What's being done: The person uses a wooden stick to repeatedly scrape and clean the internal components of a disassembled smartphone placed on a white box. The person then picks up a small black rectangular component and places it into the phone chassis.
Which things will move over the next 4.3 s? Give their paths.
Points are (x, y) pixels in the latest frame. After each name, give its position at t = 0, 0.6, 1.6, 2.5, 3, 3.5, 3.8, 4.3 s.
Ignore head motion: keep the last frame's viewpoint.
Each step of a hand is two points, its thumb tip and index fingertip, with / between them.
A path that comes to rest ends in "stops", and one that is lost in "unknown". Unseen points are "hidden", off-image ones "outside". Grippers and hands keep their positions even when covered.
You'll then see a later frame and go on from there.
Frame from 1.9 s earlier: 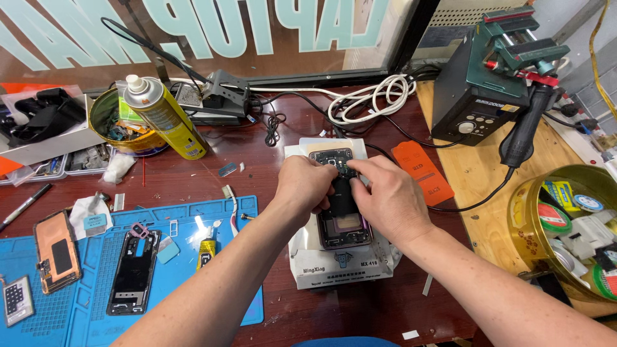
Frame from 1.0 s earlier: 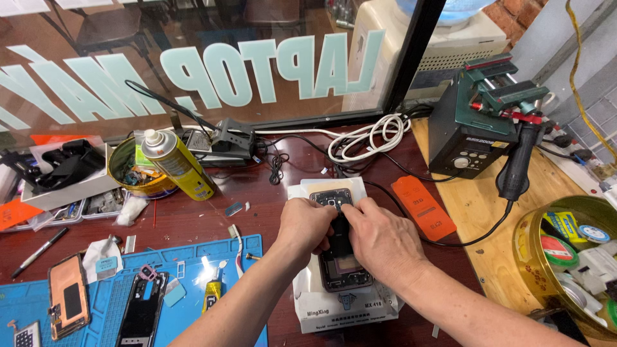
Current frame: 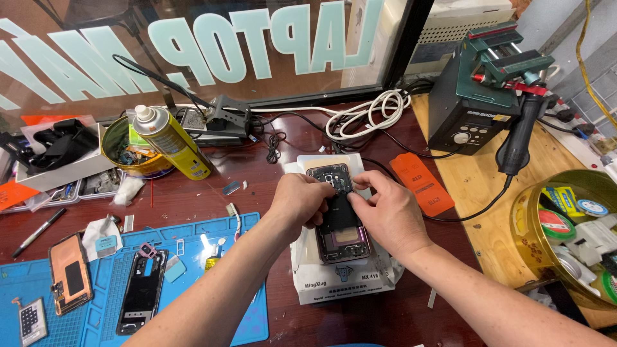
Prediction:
left hand: (330, 190)/(326, 200) (330, 189)/(326, 200) (331, 190)/(326, 202) (328, 177)/(329, 198) (319, 206)/(325, 222) (169, 245)/(171, 239) (156, 251)/(150, 246) (150, 248)/(143, 249)
right hand: (353, 199)/(357, 182) (352, 200)/(345, 185) (352, 199)/(344, 186) (351, 198)/(349, 195) (344, 194)/(347, 187) (297, 208)/(303, 193) (253, 245)/(259, 234) (266, 229)/(268, 218)

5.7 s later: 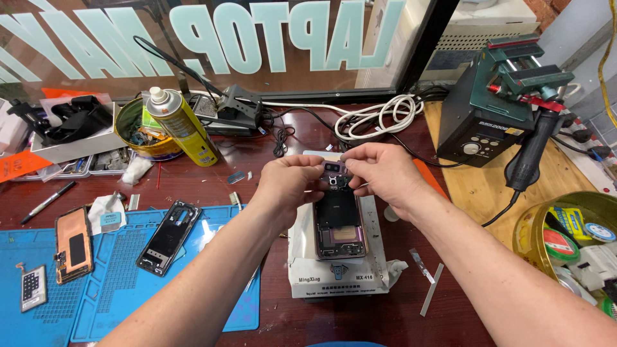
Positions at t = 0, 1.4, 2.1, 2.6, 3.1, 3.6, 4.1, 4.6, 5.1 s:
small purple-black camera lens frame: (333, 168) (331, 174) (331, 177) (332, 179) stops
left hand: (319, 168)/(322, 165) (324, 178)/(325, 169) (324, 180)/(321, 170) (323, 185)/(328, 180) (313, 186)/(327, 180) (312, 204)/(329, 182) (313, 208)/(329, 181) (311, 199)/(328, 182) (313, 201)/(329, 180)
right hand: (347, 164)/(340, 160) (341, 186)/(345, 184) (337, 185)/(344, 177) (340, 181)/(341, 179) (345, 187)/(341, 179) (343, 178)/(350, 174) (331, 172)/(341, 169) (328, 175)/(341, 168) (332, 175)/(342, 163)

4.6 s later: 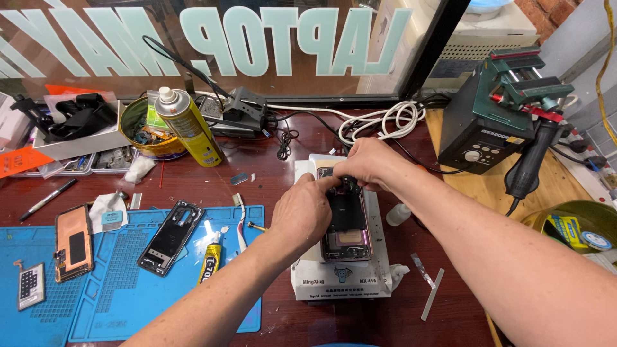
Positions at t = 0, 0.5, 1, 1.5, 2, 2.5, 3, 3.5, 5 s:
left hand: (320, 199)/(336, 183) (321, 201)/(337, 181) (327, 199)/(336, 180) (324, 199)/(337, 181) (327, 190)/(337, 181) (304, 187)/(314, 169) (305, 218)/(303, 192) (305, 232)/(317, 211) (328, 199)/(338, 180)
right hand: (335, 176)/(348, 170) (340, 176)/(349, 165) (349, 186)/(346, 182) (351, 190)/(345, 187) (350, 197)/(351, 199) (354, 197)/(341, 191) (349, 201)/(337, 189) (344, 210)/(337, 190) (361, 210)/(364, 212)

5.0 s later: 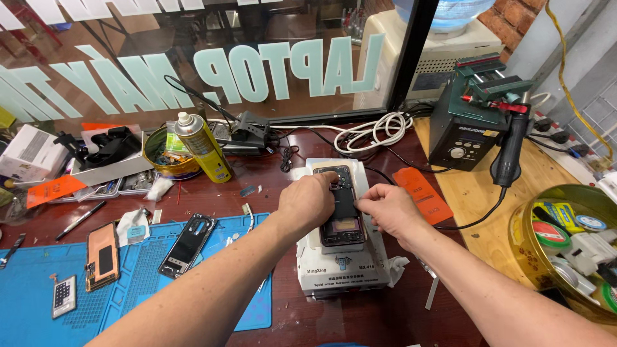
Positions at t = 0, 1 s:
right hand: (358, 204)/(361, 206) (357, 198)/(352, 189)

